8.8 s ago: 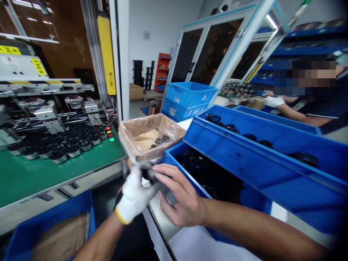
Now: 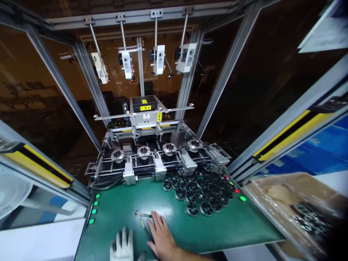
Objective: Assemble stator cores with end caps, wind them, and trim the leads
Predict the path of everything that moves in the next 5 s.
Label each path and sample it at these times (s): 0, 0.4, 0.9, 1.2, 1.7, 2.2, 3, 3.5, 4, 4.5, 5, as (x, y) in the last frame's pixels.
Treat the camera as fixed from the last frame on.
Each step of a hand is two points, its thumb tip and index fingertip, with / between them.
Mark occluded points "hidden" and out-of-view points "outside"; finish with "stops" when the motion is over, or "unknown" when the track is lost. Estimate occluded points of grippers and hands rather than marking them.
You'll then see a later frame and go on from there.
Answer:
black and yellow wire cutters: (144, 222) (152, 224) (141, 194) (119, 145) (127, 145) (127, 146) (125, 145) (122, 147) (121, 148) (150, 141) (154, 143)
left hand: (138, 254)/(134, 232) (137, 241)/(131, 222) (138, 237)/(133, 221) (137, 234)/(132, 222) (138, 237)/(132, 223) (135, 242)/(133, 225) (134, 240)/(132, 225) (133, 236)/(133, 223) (131, 235)/(132, 223) (134, 233)/(128, 220) (134, 234)/(128, 219)
right hand: (151, 245)/(146, 220) (159, 240)/(152, 219) (140, 193)/(142, 201) (118, 148)/(118, 148) (123, 146)/(124, 148) (123, 146)/(125, 148) (122, 146)/(125, 148) (118, 149)/(120, 149) (117, 149)/(120, 151) (145, 143)/(150, 145) (150, 143)/(153, 146)

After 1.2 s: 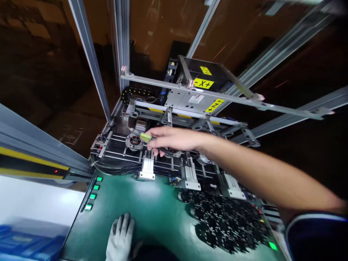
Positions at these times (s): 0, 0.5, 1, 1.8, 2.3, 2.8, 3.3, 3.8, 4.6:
black and yellow wire cutters: (148, 138) (151, 133) (151, 133) (148, 131) (144, 134) (143, 135) (191, 141) (192, 143) (186, 144)
right hand: (147, 145)/(147, 145) (145, 132)/(147, 137) (145, 133)/(149, 136) (145, 132)/(149, 136) (138, 135)/(142, 137) (137, 136)/(141, 140) (184, 142)/(190, 147) (187, 142)/(190, 148) (179, 145)/(185, 148)

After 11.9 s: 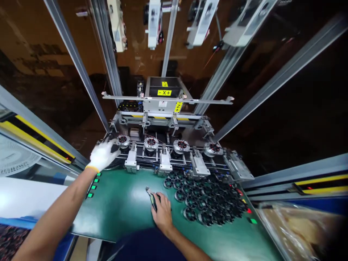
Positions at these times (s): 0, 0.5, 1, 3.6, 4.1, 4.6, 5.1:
copper-wound stator: (123, 139) (124, 141) hidden (124, 191) stops
copper-wound stator: (182, 145) (182, 145) (182, 145) hidden hidden (118, 201) (119, 204)
copper-wound stator: (214, 147) (214, 147) (214, 147) (214, 147) (216, 148) (221, 147) (136, 208)
left hand: (118, 152)/(114, 145) (129, 143)/(124, 140) unknown
right hand: (155, 207)/(151, 195) (156, 203)/(155, 192) (155, 154)/(152, 145) (167, 216)/(167, 201) (217, 153)/(216, 148) (220, 155)/(219, 153) (137, 213)/(138, 216)

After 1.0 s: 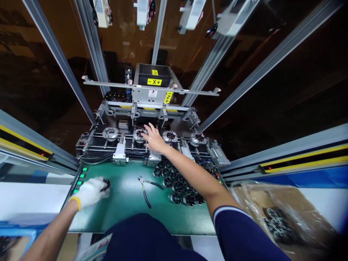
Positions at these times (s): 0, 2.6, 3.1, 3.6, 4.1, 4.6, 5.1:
copper-wound stator: (170, 135) hidden hidden (108, 194) (108, 198) stops
copper-wound stator: (199, 137) (199, 137) (200, 137) (205, 136) (126, 199) (123, 200) (123, 200)
stator core with black end caps: (176, 198) (176, 198) (176, 198) (176, 198) (176, 198) (174, 196) (163, 199)
right hand: (144, 145)/(142, 136) (156, 203)/(156, 189) (201, 142)/(200, 137) (204, 143)/(203, 141) (127, 203)/(128, 205) (170, 206)/(170, 198) (166, 206)/(165, 204)

